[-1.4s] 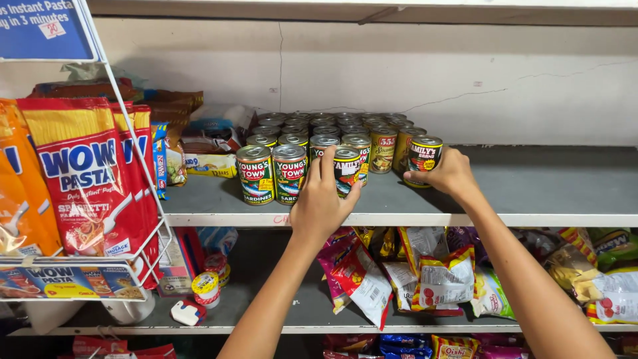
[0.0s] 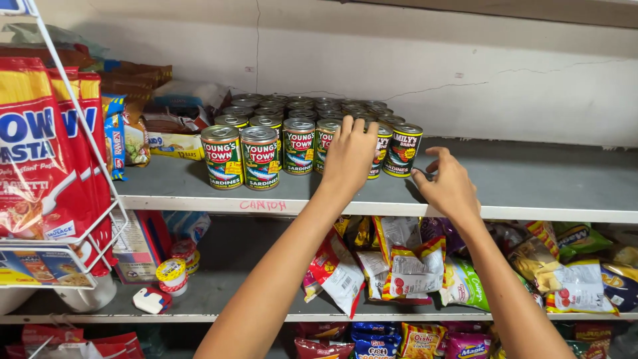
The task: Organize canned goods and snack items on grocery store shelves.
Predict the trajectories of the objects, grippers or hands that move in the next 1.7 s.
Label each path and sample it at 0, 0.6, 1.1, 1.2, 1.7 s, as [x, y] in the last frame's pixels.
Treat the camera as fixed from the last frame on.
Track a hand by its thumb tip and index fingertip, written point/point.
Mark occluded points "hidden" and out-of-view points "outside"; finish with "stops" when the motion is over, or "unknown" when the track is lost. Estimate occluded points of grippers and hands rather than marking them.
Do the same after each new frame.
left hand: [376, 151]/[370, 132] [377, 157]/[376, 127] stops
right hand: [413, 172]/[431, 152] [390, 158]/[424, 145] [401, 161]/[405, 149] [402, 162]/[405, 148] [391, 166]/[407, 150]

